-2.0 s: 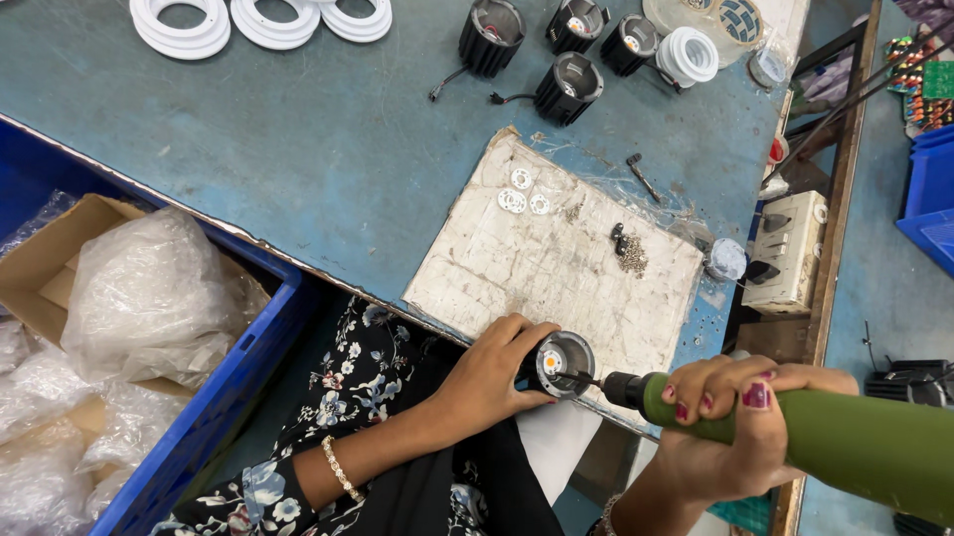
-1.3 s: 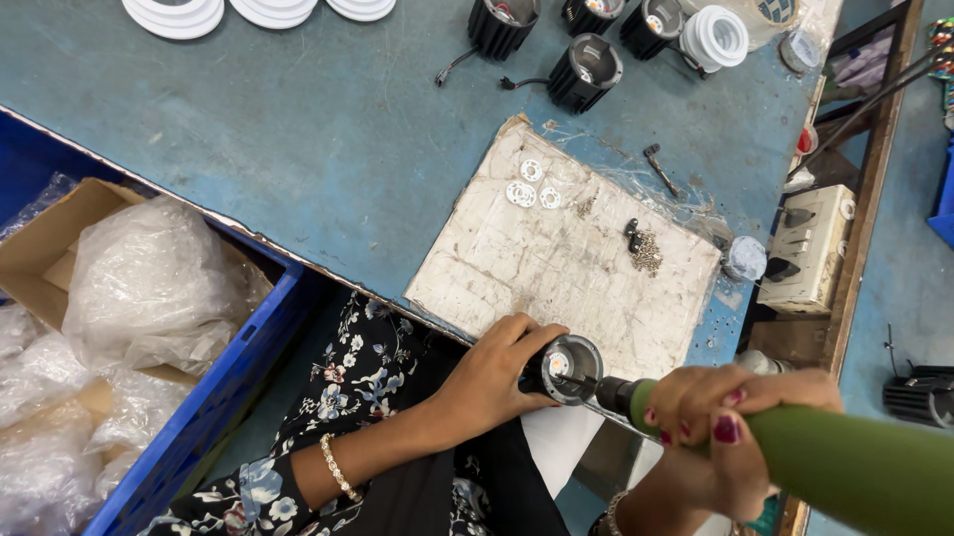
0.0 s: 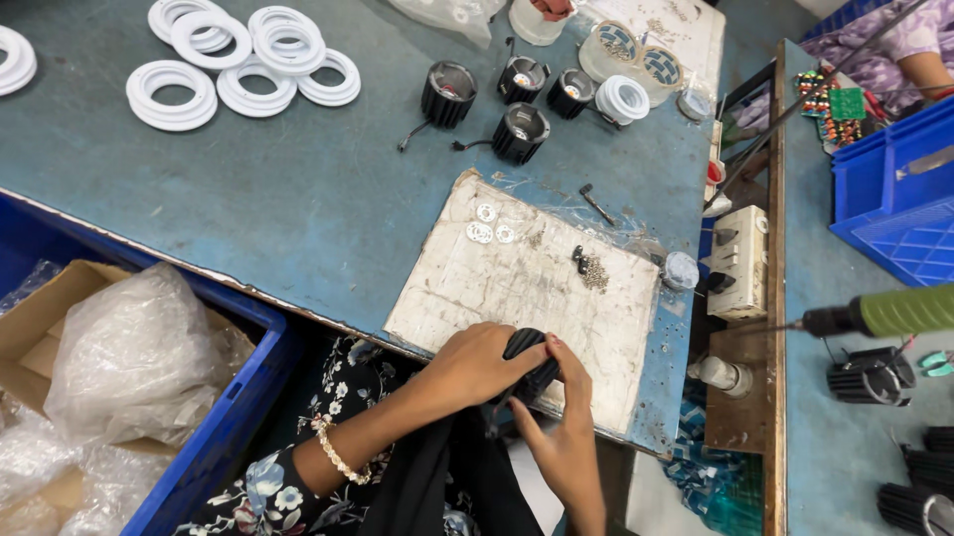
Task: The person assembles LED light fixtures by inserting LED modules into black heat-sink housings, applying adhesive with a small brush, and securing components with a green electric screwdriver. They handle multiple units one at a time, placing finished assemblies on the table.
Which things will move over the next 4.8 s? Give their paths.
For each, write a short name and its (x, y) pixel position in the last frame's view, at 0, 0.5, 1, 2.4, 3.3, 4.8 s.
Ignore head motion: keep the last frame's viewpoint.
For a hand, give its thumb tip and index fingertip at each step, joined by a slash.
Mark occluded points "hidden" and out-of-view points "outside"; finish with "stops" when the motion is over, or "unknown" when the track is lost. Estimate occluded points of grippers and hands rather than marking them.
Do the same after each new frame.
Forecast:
black finned LED housing with wire: (529, 365) (550, 349) (542, 351) (546, 372) (565, 406) (528, 361)
left hand: (549, 352)/(521, 356) (540, 387)/(554, 312) (541, 391)/(552, 318) (547, 386)/(553, 336) (521, 354)/(570, 381) (530, 394)/(541, 340)
right hand: (517, 402)/(560, 341) (569, 355)/(576, 333) (574, 339)/(579, 335) (580, 338)/(580, 338) (594, 391)/(577, 371) (564, 364)/(566, 356)

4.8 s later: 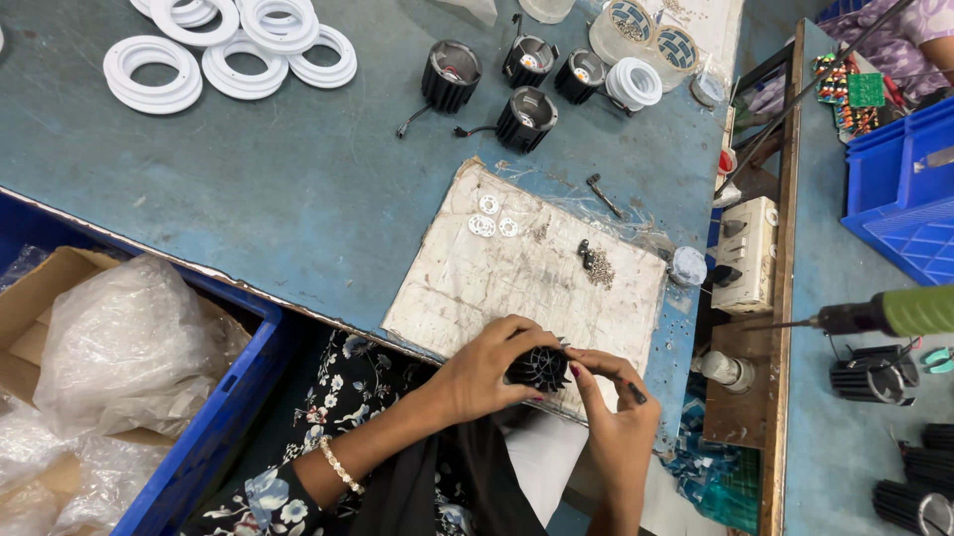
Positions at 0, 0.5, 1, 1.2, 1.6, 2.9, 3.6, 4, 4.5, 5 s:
small black wire clip: (593, 179) (593, 179) (593, 179) (593, 179) (593, 179) (597, 173) (595, 354) (586, 362) (584, 358) (574, 359)
left hand: (541, 402)/(553, 345) (546, 393)/(554, 344) (536, 390)/(553, 343) (533, 389)/(555, 343) (547, 397)/(554, 346) (550, 393)/(557, 361) (550, 398)/(556, 374) (553, 399)/(564, 371) (551, 401)/(569, 363) (551, 403)/(577, 348)
right hand: (577, 370)/(579, 361) (556, 394)/(570, 374) (534, 403)/(544, 398) (532, 402)/(542, 398) (536, 408)/(543, 401) (600, 177)/(599, 170) (606, 369)/(604, 354) (589, 377)/(591, 365) (585, 378)/(590, 367) (569, 377)/(573, 367)

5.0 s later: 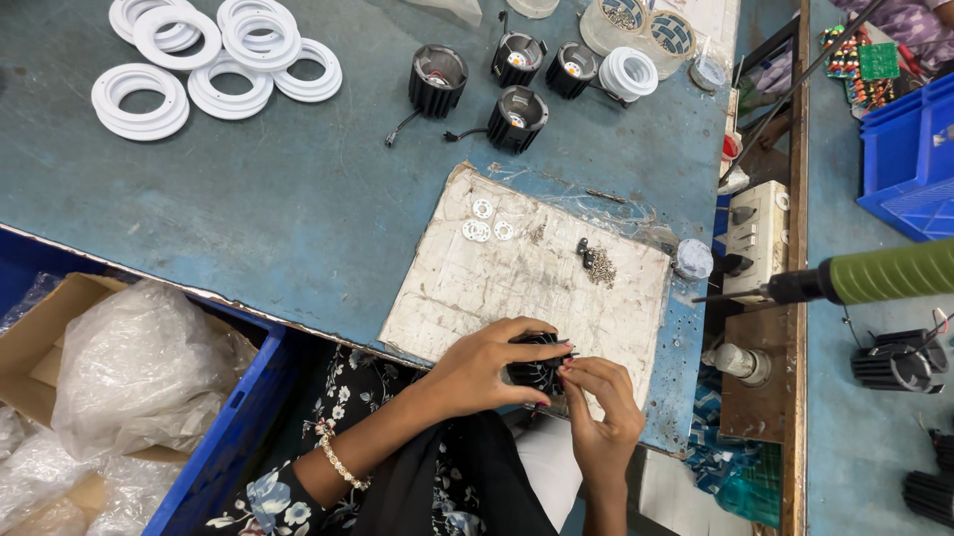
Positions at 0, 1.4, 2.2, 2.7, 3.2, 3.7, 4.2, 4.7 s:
tiny metal screw: hidden hidden hidden hidden (607, 277) (637, 286) (708, 295) (702, 311)
left hand: (546, 406)/(570, 350) (547, 371)/(554, 359) stops
right hand: (565, 379)/(568, 368) (563, 392)/(563, 373) (613, 289)/(619, 283) (624, 284)/(623, 284) (604, 285)/(610, 282) (638, 293)/(640, 284) (700, 300)/(704, 304) (697, 315)/(710, 316)

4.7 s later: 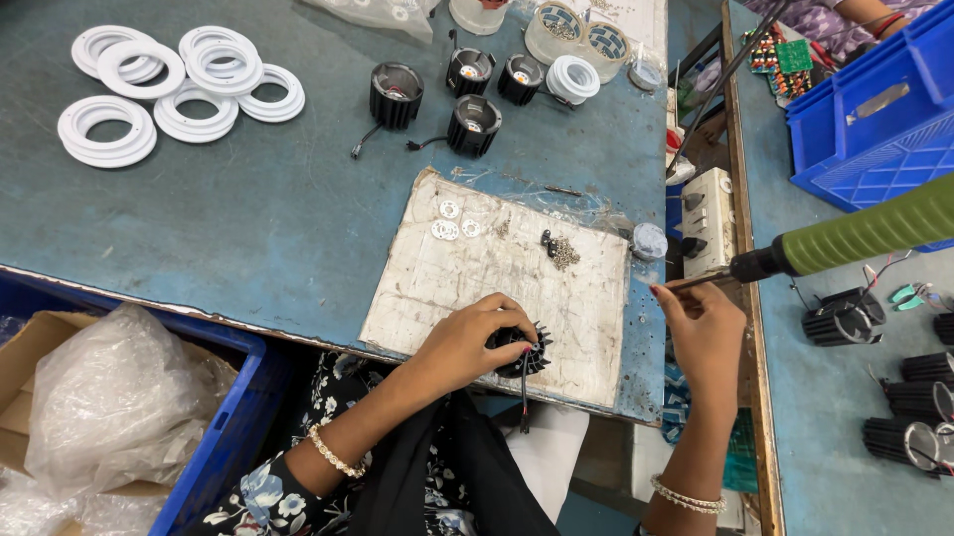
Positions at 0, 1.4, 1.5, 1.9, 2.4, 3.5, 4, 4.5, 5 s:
green electric screwdriver: (850, 238) (737, 321) (729, 321) (711, 323) (697, 319) (669, 301) (679, 278) (685, 291) (684, 296)
tiny metal screw: (659, 286) (535, 351) (531, 345) (529, 345) (523, 344) hidden hidden hidden hidden
right hand: (654, 289)/(667, 290) (917, 398)/(743, 313) (866, 405)/(729, 317) (855, 421)/(697, 322) (840, 418)/(677, 323) (773, 381)/(655, 288) (780, 360)/(647, 287) (795, 362)/(674, 286) (792, 374)/(665, 294)

